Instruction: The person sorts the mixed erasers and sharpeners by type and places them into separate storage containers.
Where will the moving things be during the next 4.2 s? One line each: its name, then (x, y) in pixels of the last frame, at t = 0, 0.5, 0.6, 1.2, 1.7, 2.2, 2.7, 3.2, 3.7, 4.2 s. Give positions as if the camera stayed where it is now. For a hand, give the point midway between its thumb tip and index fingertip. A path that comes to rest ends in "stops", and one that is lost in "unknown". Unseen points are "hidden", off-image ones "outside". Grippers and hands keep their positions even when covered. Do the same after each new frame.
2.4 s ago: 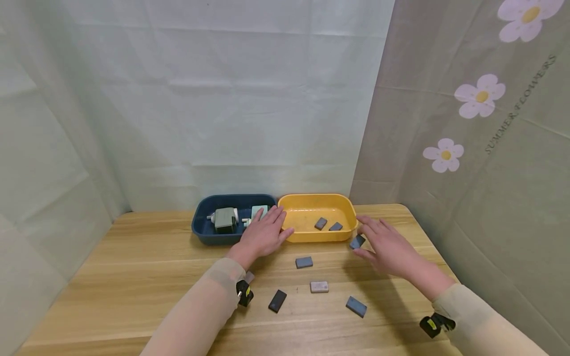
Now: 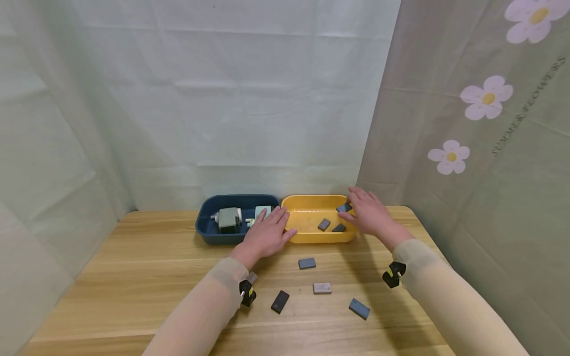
blue-gray eraser: (345, 209) (344, 206) (344, 206) (344, 205) (346, 207) (337, 221) stops
right hand: (335, 209) (335, 205) (335, 205) (334, 204) (336, 206) (338, 205) (338, 205) (339, 212) (342, 221) (346, 232)

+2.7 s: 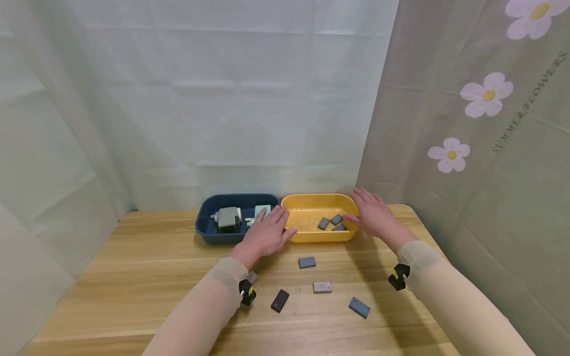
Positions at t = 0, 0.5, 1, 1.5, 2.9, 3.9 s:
right hand: (338, 204) (339, 211) (341, 220) (345, 231) (347, 266) (351, 291)

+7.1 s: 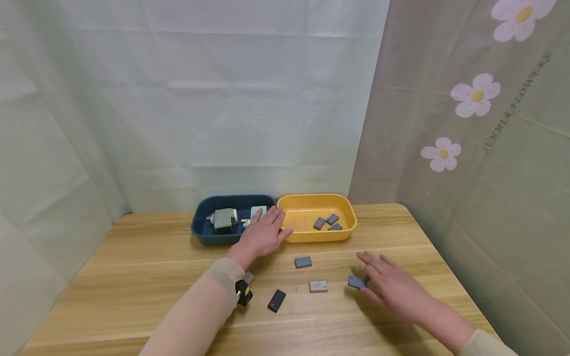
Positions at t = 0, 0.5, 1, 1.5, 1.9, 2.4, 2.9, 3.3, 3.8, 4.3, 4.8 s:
blue eraser: (357, 283) (355, 267) (352, 251) (348, 235) (345, 226) (339, 219) (339, 217) (337, 215) (332, 212) (327, 206) (327, 205)
right hand: (355, 289) (353, 273) (351, 257) (345, 241) (343, 232) (338, 225) (336, 222) (333, 221) (329, 216) (324, 210) (323, 209)

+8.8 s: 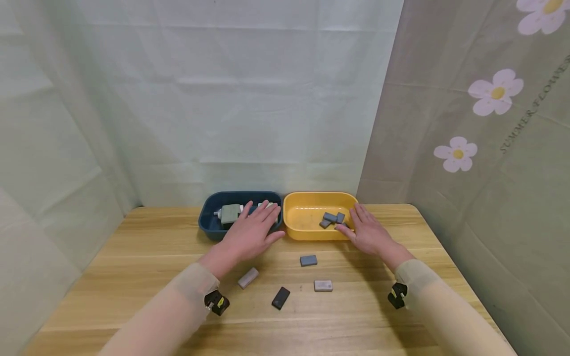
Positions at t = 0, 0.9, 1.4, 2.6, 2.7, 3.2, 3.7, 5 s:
white eraser: (248, 278) (248, 278) (248, 278) (248, 278) (248, 278) (249, 277) (249, 277) (270, 256)
left hand: (272, 221) (255, 245) (248, 259) (237, 282) (237, 283) (236, 280) (233, 285) (251, 263)

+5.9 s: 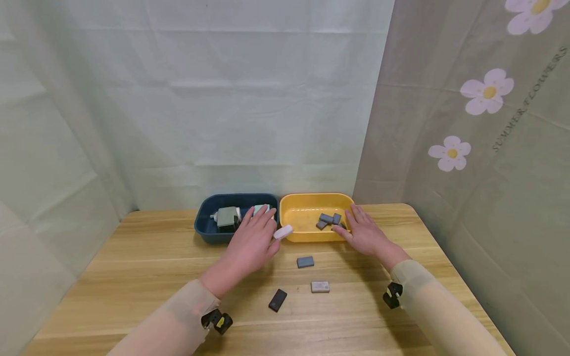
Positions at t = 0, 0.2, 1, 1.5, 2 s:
white eraser: (283, 232) (287, 228) (297, 215) stops
left hand: (266, 237) (271, 232) (281, 217) (282, 214) (284, 213)

